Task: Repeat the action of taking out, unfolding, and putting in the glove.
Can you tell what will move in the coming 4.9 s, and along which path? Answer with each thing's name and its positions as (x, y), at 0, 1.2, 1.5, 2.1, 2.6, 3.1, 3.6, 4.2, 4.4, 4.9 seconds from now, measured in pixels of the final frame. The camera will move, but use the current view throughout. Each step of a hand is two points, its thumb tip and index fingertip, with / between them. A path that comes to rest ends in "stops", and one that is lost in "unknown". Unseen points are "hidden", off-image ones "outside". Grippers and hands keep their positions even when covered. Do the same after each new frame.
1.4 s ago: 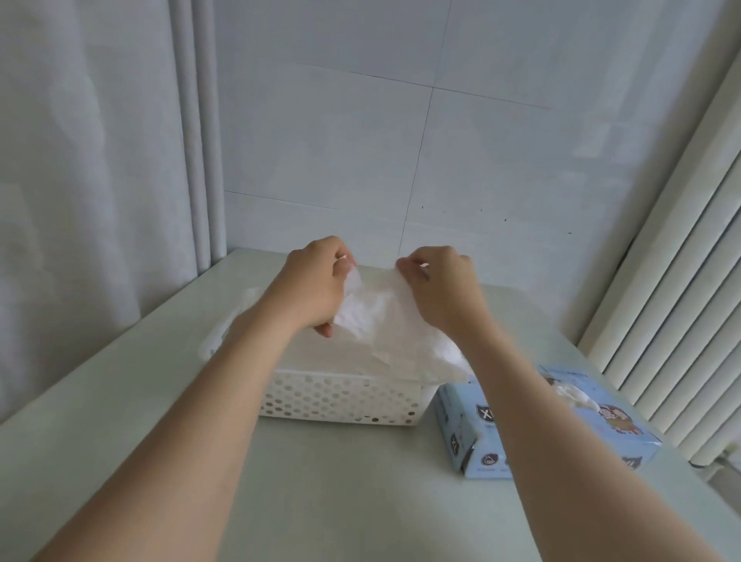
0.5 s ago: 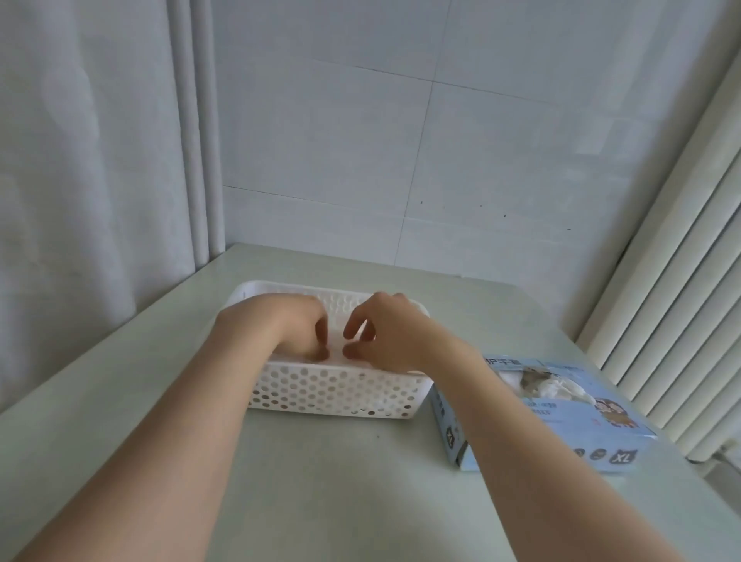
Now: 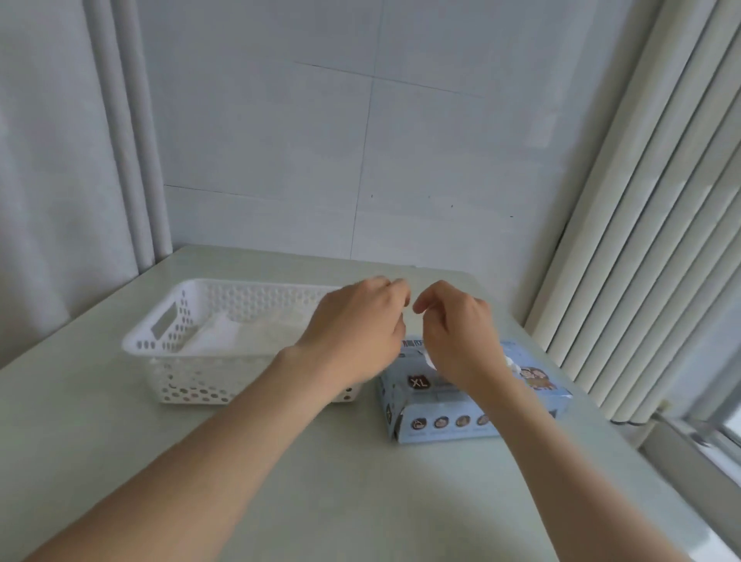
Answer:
white disposable glove: (431, 360) (504, 379) (503, 374) (528, 380) (507, 388) (506, 396) (520, 381) (491, 377) (467, 368) (470, 379)
light blue glove box: (465, 396) (482, 403) (479, 404) (483, 411) (477, 412) (477, 412) (477, 412) (463, 413) (468, 411) (478, 404)
left hand: (399, 304)/(406, 292) (452, 386)/(448, 374) (451, 386)/(446, 378) (435, 369)/(430, 358) (427, 355)/(425, 373) (423, 352)/(416, 359) (432, 351)/(425, 357) (398, 324)/(395, 334) (357, 290)/(353, 298) (381, 294)/(375, 299)
right hand: (443, 315)/(419, 313) (472, 338)/(460, 339) (459, 338)/(448, 339) (427, 348)/(437, 327) (453, 350)/(452, 350) (427, 337)/(428, 339) (478, 334)/(453, 314) (455, 356)/(452, 319) (468, 362)/(463, 330) (408, 364)/(423, 305)

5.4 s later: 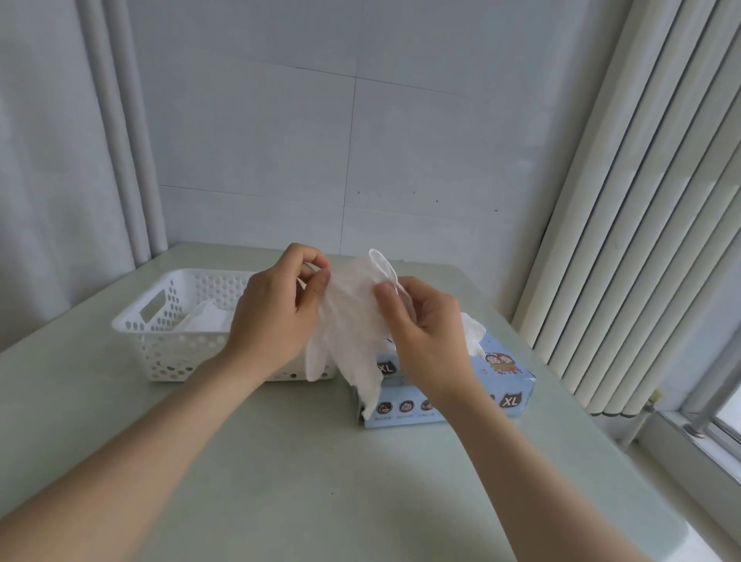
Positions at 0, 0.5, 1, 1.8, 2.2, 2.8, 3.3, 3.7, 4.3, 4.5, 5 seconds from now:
white disposable glove: (351, 324) (300, 322) (256, 271) (255, 275) (268, 260) (232, 301) (247, 305) (259, 322) stops
white disposable glove: (471, 334) (471, 334) (471, 334) (471, 334) (471, 334) (471, 334) (471, 334) (471, 334) (471, 334) (471, 334) (412, 331)
light blue glove box: (446, 385) (446, 385) (446, 385) (446, 385) (446, 385) (446, 385) (446, 385) (446, 385) (446, 385) (436, 386) (427, 372)
left hand: (322, 272)/(323, 270) (320, 248)/(312, 277) (269, 208)/(289, 214) (280, 213)/(265, 236) (265, 220)/(253, 248) (204, 286)/(182, 272) (263, 334)/(257, 311) (266, 292)/(277, 291) (410, 344)/(377, 320) (412, 353)/(365, 331) (393, 341)/(379, 343)
right hand: (384, 286)/(387, 321) (341, 285)/(343, 289) (303, 218)/(297, 223) (284, 260)/(288, 266) (320, 270)/(322, 278) (288, 290)/(287, 280) (268, 341)/(275, 328) (305, 281)/(284, 285) (415, 328)/(411, 294) (400, 370)/(394, 320) (378, 383)/(388, 318)

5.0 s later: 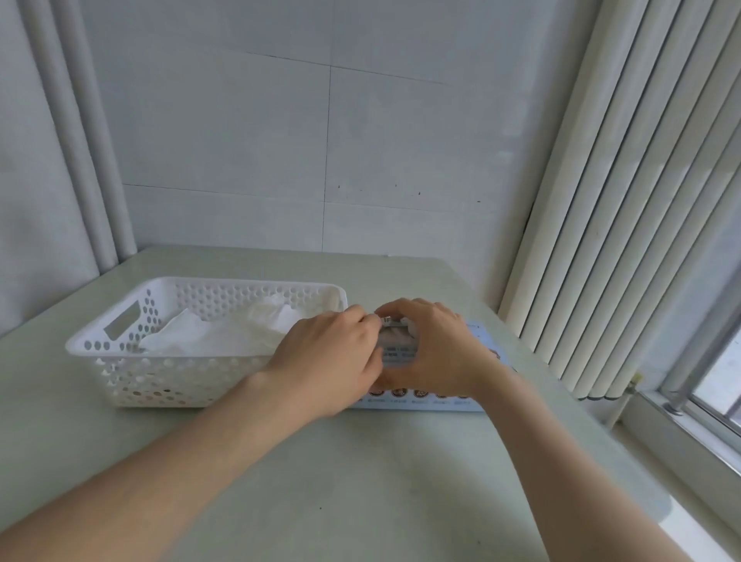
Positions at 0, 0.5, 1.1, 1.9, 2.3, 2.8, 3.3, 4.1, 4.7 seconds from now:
white disposable glove: (399, 329) (431, 324) (437, 318) (444, 315) (418, 285) (407, 245) (434, 276) (444, 342) (424, 319)
left hand: (380, 341)/(365, 344) (402, 372)/(380, 349) (412, 358)/(368, 357) (435, 288)/(433, 303) (402, 258)/(405, 278) (376, 202)/(371, 233) (408, 250)/(426, 258) (450, 265)/(441, 265) (366, 219)/(370, 246)
right hand: (366, 386)/(374, 317) (436, 309)/(429, 302) (445, 303)/(441, 283) (451, 287)/(445, 275) (432, 314)/(438, 286) (425, 319)/(423, 318) (461, 250)/(446, 255) (431, 257)/(436, 295) (425, 293)/(428, 302)

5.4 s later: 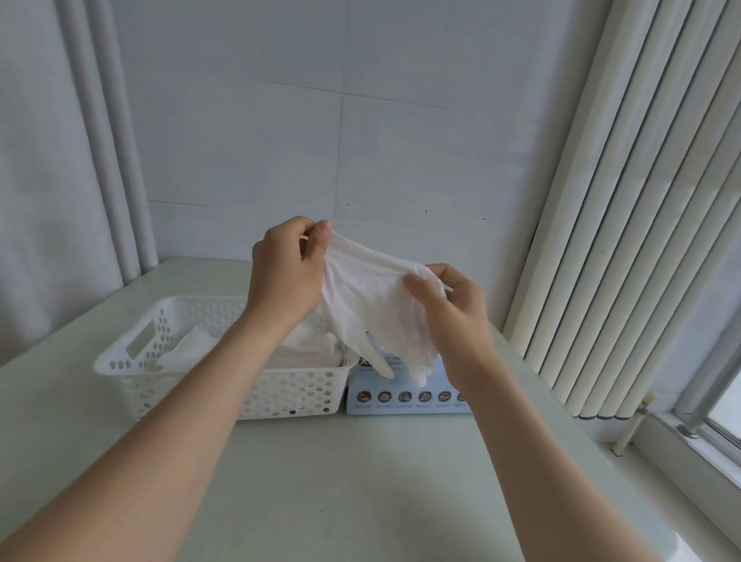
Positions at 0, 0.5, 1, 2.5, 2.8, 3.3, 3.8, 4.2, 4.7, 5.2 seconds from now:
white disposable glove: (376, 301) (281, 294) (247, 339) (261, 345) (270, 343) (268, 355) (237, 351) stops
white disposable glove: (441, 343) (441, 343) (441, 343) (441, 343) (441, 343) (441, 343) (435, 341) (431, 340) (419, 344) (428, 340)
left hand: (324, 218)/(313, 258) (229, 218)/(235, 251) (185, 315)/(188, 297) (258, 353)/(254, 333) (270, 347)/(277, 318) (275, 378)/(281, 341) (343, 313)/(356, 318) (401, 361)/(390, 349) (397, 365)/(399, 357) (419, 346)/(404, 341)
right hand: (410, 277)/(410, 288) (326, 273)/(326, 280) (280, 321)/(298, 303) (323, 353)/(317, 355) (295, 333)/(274, 313) (272, 367)/(295, 345) (380, 288)/(373, 295) (425, 333)/(432, 331) (427, 321)/(443, 339) (428, 301)/(434, 323)

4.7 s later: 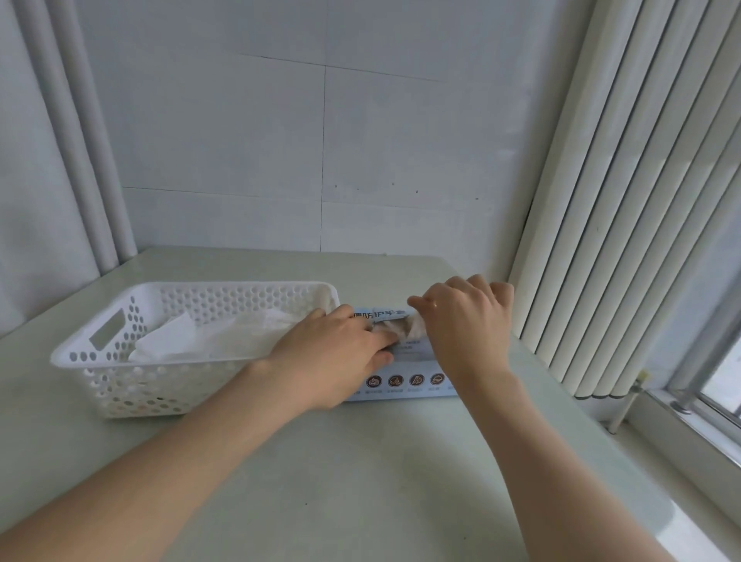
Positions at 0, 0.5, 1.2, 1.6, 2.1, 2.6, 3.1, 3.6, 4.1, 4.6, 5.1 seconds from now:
white disposable glove: (411, 326) (421, 321) (428, 310) (413, 308) (402, 293) (380, 295) (396, 294) (404, 334) (420, 308) (407, 336) (391, 308)
left hand: (387, 348)/(389, 340) (410, 327)/(394, 323) (403, 290)/(407, 300) (382, 271)/(388, 282) (354, 237)/(368, 247) (358, 220)/(370, 232) (384, 222)/(379, 252) (430, 275)/(431, 277) (418, 249)/(419, 283) (406, 237)/(407, 254) (358, 217)/(346, 232)
right hand: (419, 302)/(436, 320) (419, 279)/(426, 303) (403, 308)/(416, 291) (425, 323)/(429, 285) (429, 326)/(428, 287) (406, 299)/(411, 271) (443, 257)/(430, 268) (437, 251)/(417, 264) (448, 257)/(428, 271) (417, 282)/(415, 303) (415, 269)/(414, 280)

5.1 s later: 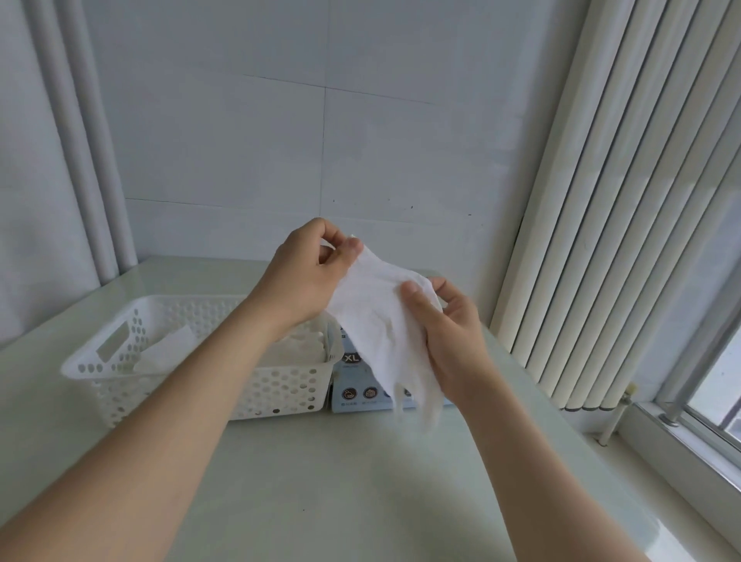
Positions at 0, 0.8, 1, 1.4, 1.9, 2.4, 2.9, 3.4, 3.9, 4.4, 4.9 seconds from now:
white disposable glove: (384, 322) (252, 330) (229, 340) (224, 354) (232, 350) stops
white disposable glove: hidden (408, 332) (408, 332) (408, 332) (408, 332) (408, 332) (408, 332) (420, 329) (418, 331) (425, 321) (423, 323)
left hand: (355, 237)/(343, 250) (185, 271)/(172, 288) (172, 283)/(155, 293) (146, 314)/(155, 297) (229, 346)/(226, 352) (252, 291)/(263, 289) (343, 338)/(344, 342) (412, 327)/(411, 320) (407, 318)/(407, 328) (423, 309)/(418, 303) (402, 311)/(406, 315)
right hand: (408, 286)/(407, 295) (242, 298)/(269, 288) (233, 316)/(261, 296) (236, 326)/(252, 311) (273, 359)/(256, 359) (294, 300)/(274, 304) (430, 331)/(433, 294) (435, 331)/(422, 328) (424, 305)/(428, 313) (424, 312)/(419, 304) (439, 332)/(431, 295)

